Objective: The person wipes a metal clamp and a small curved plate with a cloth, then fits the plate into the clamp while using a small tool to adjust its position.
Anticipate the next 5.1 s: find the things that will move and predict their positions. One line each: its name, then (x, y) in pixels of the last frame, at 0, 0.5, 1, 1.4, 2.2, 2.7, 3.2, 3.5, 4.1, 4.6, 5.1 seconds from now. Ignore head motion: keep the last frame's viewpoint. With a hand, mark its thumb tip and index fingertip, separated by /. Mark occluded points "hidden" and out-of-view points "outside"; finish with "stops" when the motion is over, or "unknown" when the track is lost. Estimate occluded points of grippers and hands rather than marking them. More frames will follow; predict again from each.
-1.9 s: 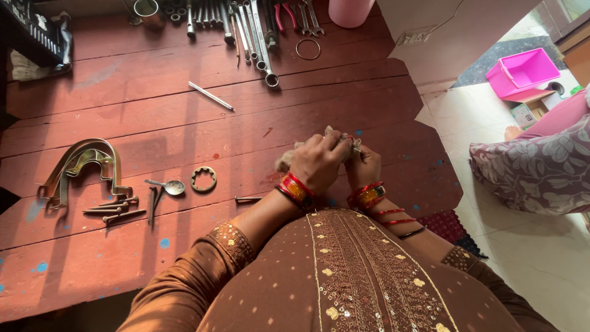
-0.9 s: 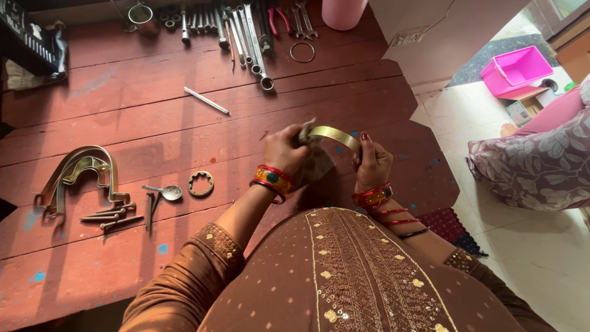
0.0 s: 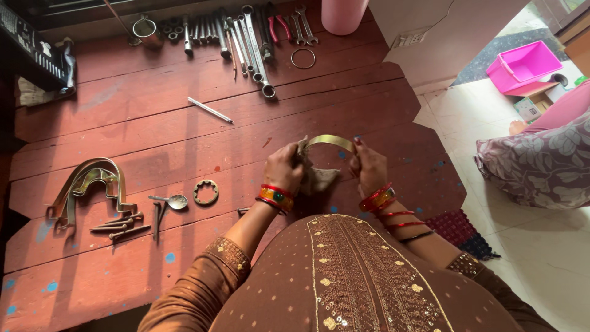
beige cloth: (315, 175) (313, 173) (277, 170) (261, 171) stops
brass U-shaped clamp: (331, 140) (326, 157) (333, 153) stops
left hand: (302, 157)/(300, 145) (295, 173)/(296, 153) (265, 155)/(263, 144) (292, 178)/(303, 160) (287, 182)/(305, 158) (292, 182)/(308, 157) (293, 180)/(306, 153) (291, 180)/(305, 156) (292, 183)/(307, 158) (294, 180)/(307, 155) (295, 185)/(297, 177)
right hand: (360, 141)/(354, 161) (334, 154)/(351, 170) (336, 152)/(351, 166) (329, 157)/(345, 168) stops

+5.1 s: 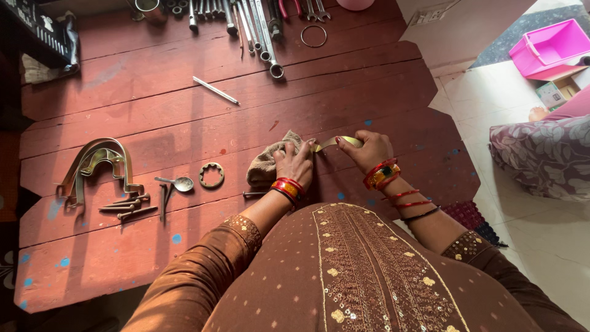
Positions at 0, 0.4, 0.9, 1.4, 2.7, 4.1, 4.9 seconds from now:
beige cloth: (266, 160) (268, 160) (317, 138) (339, 132) (329, 161) (339, 163) (329, 168)
brass U-shaped clamp: (340, 140) (338, 141) (344, 140) hidden hidden (335, 136) (324, 141)
left hand: (302, 171)/(304, 163) (308, 156)/(317, 143) (326, 157)/(330, 128) (342, 154)/(351, 135) (316, 150)/(318, 143) (310, 155)/(312, 141) (311, 152)/(315, 139)
right hand: (336, 141)/(354, 152) (339, 136)/(357, 154) (357, 126)/(355, 140) (358, 135)/(356, 116) (339, 141)/(329, 133) (361, 124)/(352, 134) (332, 125)/(334, 134)

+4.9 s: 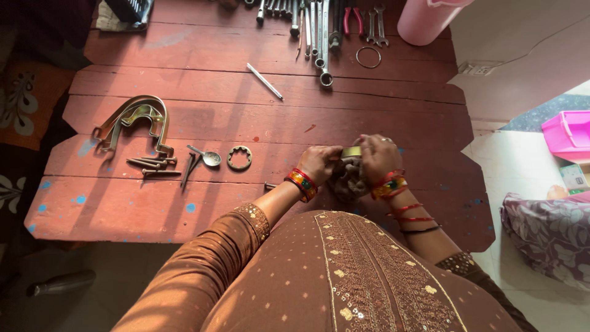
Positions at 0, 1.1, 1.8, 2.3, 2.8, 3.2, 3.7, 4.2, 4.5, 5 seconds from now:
beige cloth: (348, 178) (347, 177) (351, 177) (346, 178) (341, 179) (344, 180) (341, 178) (334, 179) (328, 177) (317, 188)
brass U-shaped clamp: (351, 151) (349, 151) (353, 149) (346, 148) (344, 152) (346, 149) (340, 150) (325, 152) (323, 150) (264, 161)
left hand: (335, 158)/(343, 147) (330, 158)/(340, 146) (332, 158)/(339, 146) (328, 156)/(331, 144) (326, 152)/(333, 143) (326, 145)/(326, 144) (337, 155)/(323, 151) (326, 157)/(311, 154) (325, 150)/(313, 153) (320, 143)/(309, 159)
right hand: (364, 138)/(362, 148) (361, 139)/(363, 150) (372, 138)/(364, 147) (369, 144)/(357, 152) (356, 144)/(352, 152) (372, 149)/(361, 165) (359, 139)/(352, 155) (344, 140)/(338, 154) (335, 141)/(330, 152) (322, 147)/(318, 155)

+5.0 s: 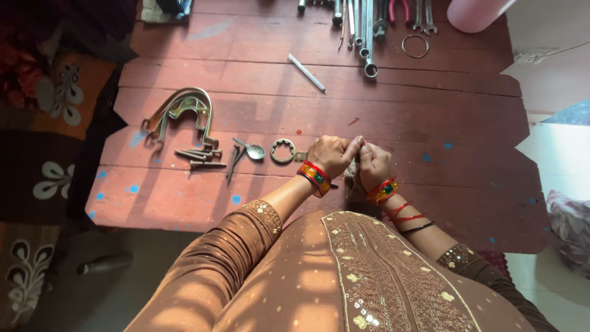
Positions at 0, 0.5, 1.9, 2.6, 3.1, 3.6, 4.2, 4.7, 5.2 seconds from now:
beige cloth: (355, 184) (356, 185) (351, 194) (345, 194) (345, 199) (346, 195) (341, 199) stops
brass U-shaped clamp: (302, 156) (357, 159) (360, 162) (358, 165) (352, 160) (351, 143) (355, 90) (282, 48) (247, 14)
left hand: (361, 139)/(347, 154) (358, 145)/(345, 160) (352, 141)/(340, 159) (351, 146)/(337, 167) (349, 140)/(337, 160) (344, 124)/(338, 139) (322, 121)/(321, 102) (253, 81)/(252, 68) (223, 39)/(224, 36)
right hand: (362, 142)/(357, 150) (371, 152)/(370, 156) (367, 173)/(371, 169) (354, 182)/(369, 167) (358, 187)/(364, 175) (360, 171)/(375, 152) (373, 125)/(371, 118) (309, 93)/(310, 73) (273, 53)/(271, 40)

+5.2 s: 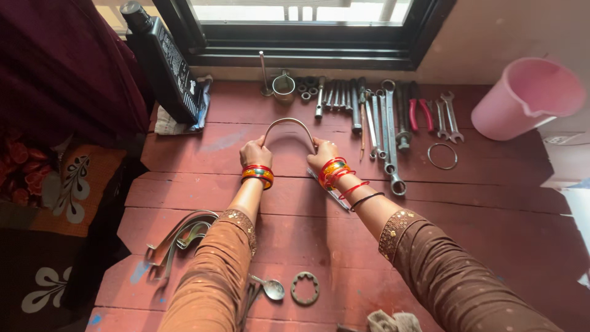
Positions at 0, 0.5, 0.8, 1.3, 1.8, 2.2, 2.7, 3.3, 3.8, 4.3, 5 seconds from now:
beige cloth: (393, 323) (393, 323) (393, 323) (393, 323) (393, 323) (393, 323) (393, 323) (393, 323) (393, 323) (405, 296) (414, 320)
brass U-shaped clamp: (289, 120) (289, 121) (297, 108) stops
brass U-shaped clamp: (195, 214) (195, 214) (195, 214) (195, 214) (195, 214) (172, 232) (222, 220) (300, 193) (540, 300) (507, 321) outside
left hand: (262, 142)/(263, 138) (265, 140)/(262, 135) (296, 155)/(289, 130) (304, 220)/(299, 194) (228, 206)/(217, 188) (245, 223)/(202, 182) (242, 238)/(195, 199) (328, 219)/(271, 170) outside (413, 277)/(400, 274) (432, 289)/(432, 286)
right hand: (313, 155)/(310, 140) (310, 153)/(310, 137) (315, 170)/(312, 138) (316, 248)/(307, 207) (312, 287)/(301, 247) (326, 291)/(318, 252) (258, 294)/(248, 249) (335, 229)/(320, 226) outside outside outside

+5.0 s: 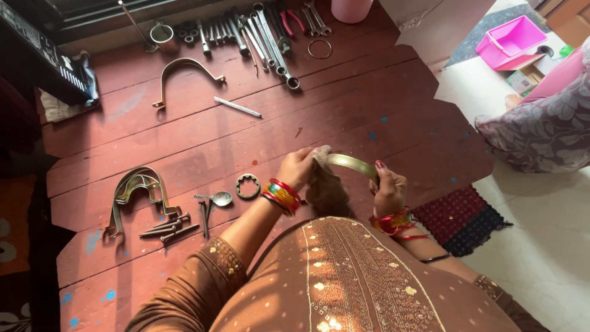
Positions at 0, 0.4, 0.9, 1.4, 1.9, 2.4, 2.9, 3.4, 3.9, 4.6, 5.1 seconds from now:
beige cloth: (325, 186) (318, 145) (302, 163) (325, 168) (312, 169) (294, 151) (270, 170) (269, 171) (266, 174) (281, 183) (303, 208)
brass U-shaped clamp: (350, 162) (354, 172) (360, 169) (349, 154) (334, 166) (334, 167) (335, 168) (335, 167) (332, 168) (340, 172) (333, 172)
left hand: (317, 149)/(322, 150) (350, 169)/(349, 155) (353, 166)/(355, 149) (321, 168)/(321, 149) (306, 172)/(310, 158) (289, 153)/(290, 141) (314, 170)/(315, 167) (310, 172)/(317, 165) (309, 173)/(314, 169) (323, 174)/(335, 163) (315, 170)/(322, 162)
right hand: (382, 166)/(378, 189) (366, 167)/(356, 175) (370, 160)/(358, 178) (383, 166)/(382, 192) (347, 167)/(355, 181) (336, 165)/(349, 176) (336, 167)/(348, 176) (336, 165)/(348, 175) (334, 165)/(346, 176) (345, 156)/(349, 168) (348, 156)/(350, 152)

